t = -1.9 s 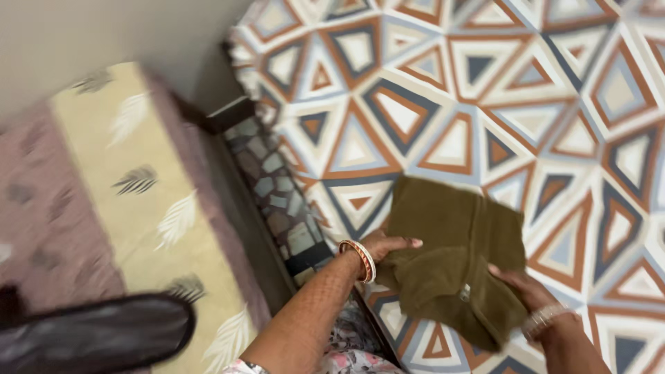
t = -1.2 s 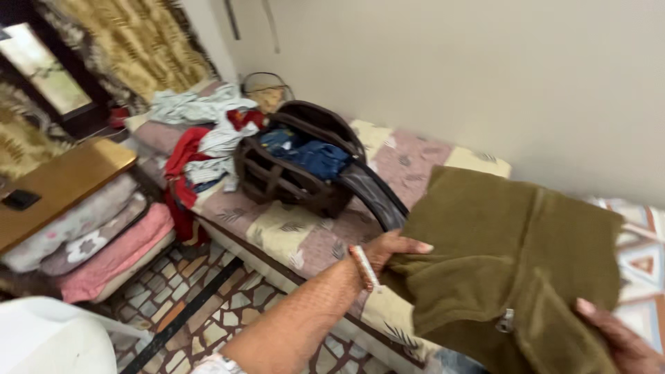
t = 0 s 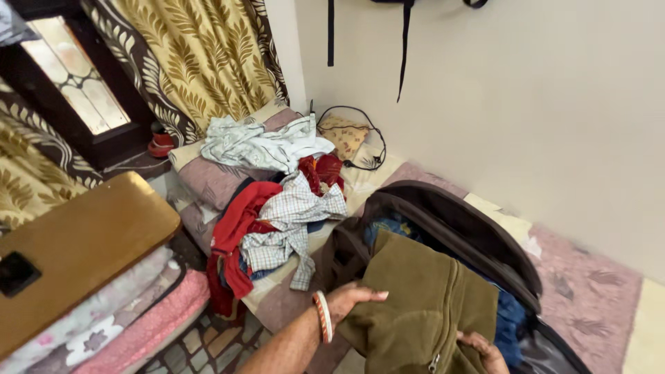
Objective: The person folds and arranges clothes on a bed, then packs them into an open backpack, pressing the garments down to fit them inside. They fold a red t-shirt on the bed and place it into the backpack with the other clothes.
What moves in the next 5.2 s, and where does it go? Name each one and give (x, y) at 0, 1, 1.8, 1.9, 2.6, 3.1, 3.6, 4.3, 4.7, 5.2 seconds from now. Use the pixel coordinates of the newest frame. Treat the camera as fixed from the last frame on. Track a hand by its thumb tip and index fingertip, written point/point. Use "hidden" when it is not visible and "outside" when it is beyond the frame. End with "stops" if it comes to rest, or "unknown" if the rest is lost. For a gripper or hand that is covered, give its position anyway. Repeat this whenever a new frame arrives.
olive green zip jacket: (428, 306) (438, 312) (415, 256) (415, 261) (418, 290) (416, 282) (413, 284) (399, 298) (382, 315) (394, 285)
left hand: (382, 294)/(393, 290) (412, 297)/(410, 293) (376, 292)/(372, 286) (370, 294)/(369, 285) (357, 295)/(356, 288) (380, 299)/(404, 262) (368, 312)/(396, 257) (365, 316)/(396, 281) (351, 326)/(388, 298) (371, 314)/(394, 265)
right hand: (467, 326)/(454, 322) (466, 359)/(456, 357) (380, 291)/(402, 252) (388, 285)/(404, 254) (373, 323)/(375, 283) (380, 306)/(391, 266) (371, 291)/(391, 253) (375, 326)/(400, 274) (390, 327)/(392, 291) (387, 304)/(405, 272)

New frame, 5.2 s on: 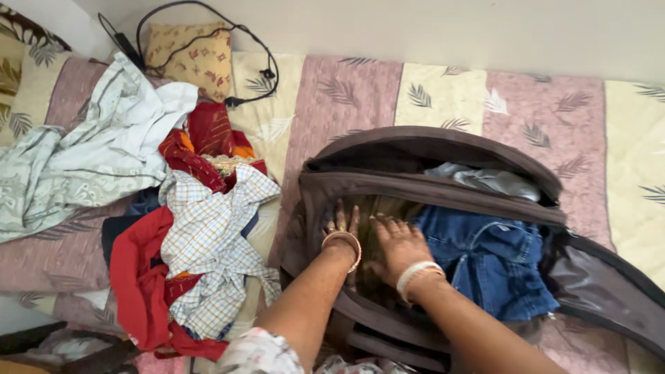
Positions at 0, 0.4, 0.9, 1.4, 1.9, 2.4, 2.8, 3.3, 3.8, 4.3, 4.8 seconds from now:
olive green zip jacket: (372, 241) (385, 243) (380, 232) (390, 244) (362, 272) stops
dark navy jeans: (117, 231) (117, 231) (117, 231) (117, 231) (117, 231) (117, 231) (170, 229) (150, 228) (109, 183) (191, 265) (199, 226)
red t-shirt: (140, 280) (140, 280) (140, 280) (140, 280) (140, 280) (51, 321) outside stops
left hand: (358, 269)/(353, 202) (387, 289)/(393, 199) (381, 283)/(381, 202) (390, 285)/(389, 201) (335, 269)/(322, 234) (180, 280)/(158, 268) (178, 261)/(167, 265) (166, 248)/(164, 254) (35, 155)/(60, 166) (84, 271)/outside (69, 210)/(26, 195)
right hand: (376, 267)/(376, 219) (438, 268)/(479, 210) (440, 268)/(476, 215) (440, 257)/(478, 200) (379, 243)/(380, 214) (248, 236)/(253, 217) (189, 252)/(192, 235) (218, 248)/(224, 232) (54, 279)/outside (111, 158)/(119, 138) (56, 150)/(69, 129)

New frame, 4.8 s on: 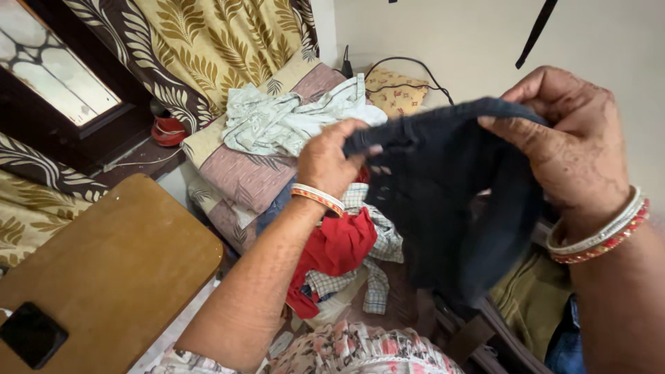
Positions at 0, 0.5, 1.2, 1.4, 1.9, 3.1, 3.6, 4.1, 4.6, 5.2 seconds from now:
dark navy jeans: (452, 197) (422, 217) (469, 116) (457, 91) (458, 38) (599, 27) (641, 208) (544, 333) (547, 335) (539, 334)
left hand: (377, 149)/(365, 130) (437, 134)/(444, 70) (352, 65)/(338, 38) outside outside outside (567, 39)/(572, 52) (419, 213)/(424, 215) (492, 275)/(497, 253) outside/(524, 352)
right hand: (487, 115)/(501, 109) (418, 145)/(437, 106) outside outside outside (517, 180)/(538, 171) outside outside outside outside

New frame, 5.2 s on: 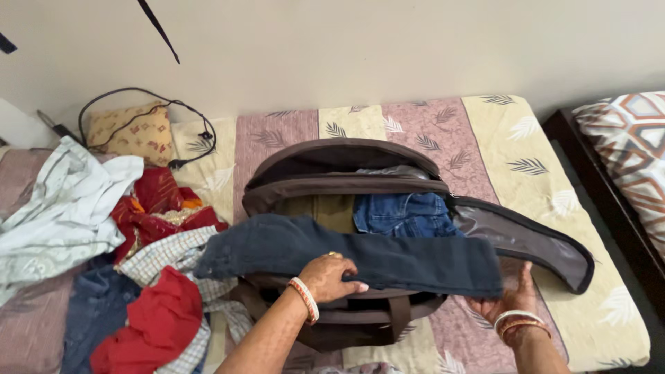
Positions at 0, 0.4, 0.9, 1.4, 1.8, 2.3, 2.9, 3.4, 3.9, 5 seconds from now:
dark navy jeans: (348, 256) (350, 258) (295, 249) (304, 252) (301, 245) (274, 250) (242, 222) (350, 197) (399, 214) (408, 266)
left hand: (364, 291)/(352, 274) (409, 312)/(399, 254) (397, 338)/(377, 283) (363, 302)/(349, 255) (362, 323)/(342, 250) (226, 260)/(226, 273) (265, 254)/(223, 222) (331, 205)/(320, 164) (384, 244)/(367, 191) (403, 307)/(409, 228)
right hand: (524, 263)/(480, 268) (472, 250)/(471, 252) (332, 224)/(336, 224) (400, 241)/(397, 244) (373, 223)/(371, 226) (260, 222)/(274, 212) (256, 225)/(277, 207) (362, 215)/(360, 188) (415, 207)/(416, 187) (402, 290)/(415, 233)

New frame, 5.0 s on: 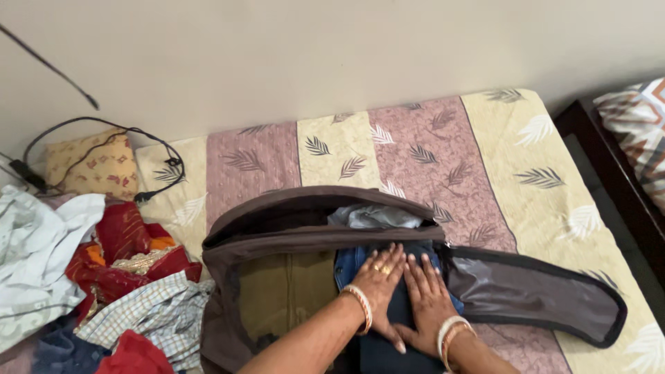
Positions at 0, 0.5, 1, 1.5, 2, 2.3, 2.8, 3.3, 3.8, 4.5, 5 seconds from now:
dark navy jeans: (400, 301) (394, 294) (391, 285) (387, 279) (385, 277) (389, 282) (393, 275) (392, 277) (393, 260) hidden hidden
red t-shirt: (135, 356) (135, 356) (135, 356) (135, 356) (135, 356) (135, 356) (135, 356) (135, 356) (135, 356) (135, 356) outside
left hand: (397, 348)/(401, 255) (391, 309)/(391, 228) (382, 307)/(382, 223) (417, 304)/(390, 238) (405, 303)/(386, 232) (410, 332)/(385, 237) (419, 325)/(400, 233) (415, 291)/(420, 229) (389, 318)/(388, 260) (259, 320)/(248, 289) outside/(121, 370)
right hand: (395, 330)/(408, 262) (389, 292)/(401, 237) (412, 349)/(402, 334) (401, 359)/(395, 347) (417, 339)/(415, 335) (443, 352)/(428, 336) (451, 323)/(436, 302) (413, 325)/(422, 259) (400, 305)/(421, 237) (357, 260)/(350, 234) (169, 339)/(169, 311)

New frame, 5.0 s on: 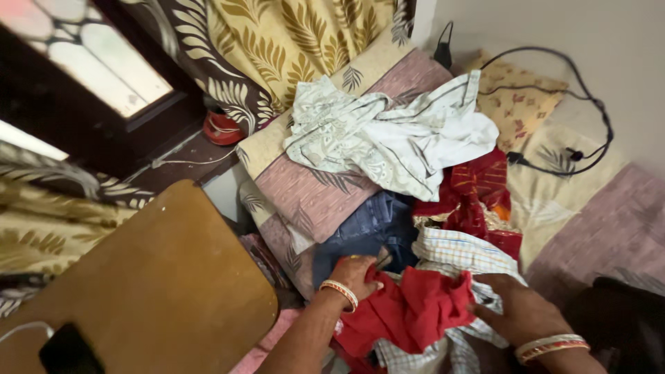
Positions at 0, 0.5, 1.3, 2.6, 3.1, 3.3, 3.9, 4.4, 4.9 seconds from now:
small blue elastic-waist pants: (369, 234) (381, 248) (452, 232) hidden hidden hidden outside outside outside
left hand: (382, 286)/(376, 257) (377, 235)/(372, 213) (423, 203)/(433, 202) unknown
right hand: (474, 307)/(479, 279) (490, 344)/(493, 313) (519, 277)/(547, 222) unknown

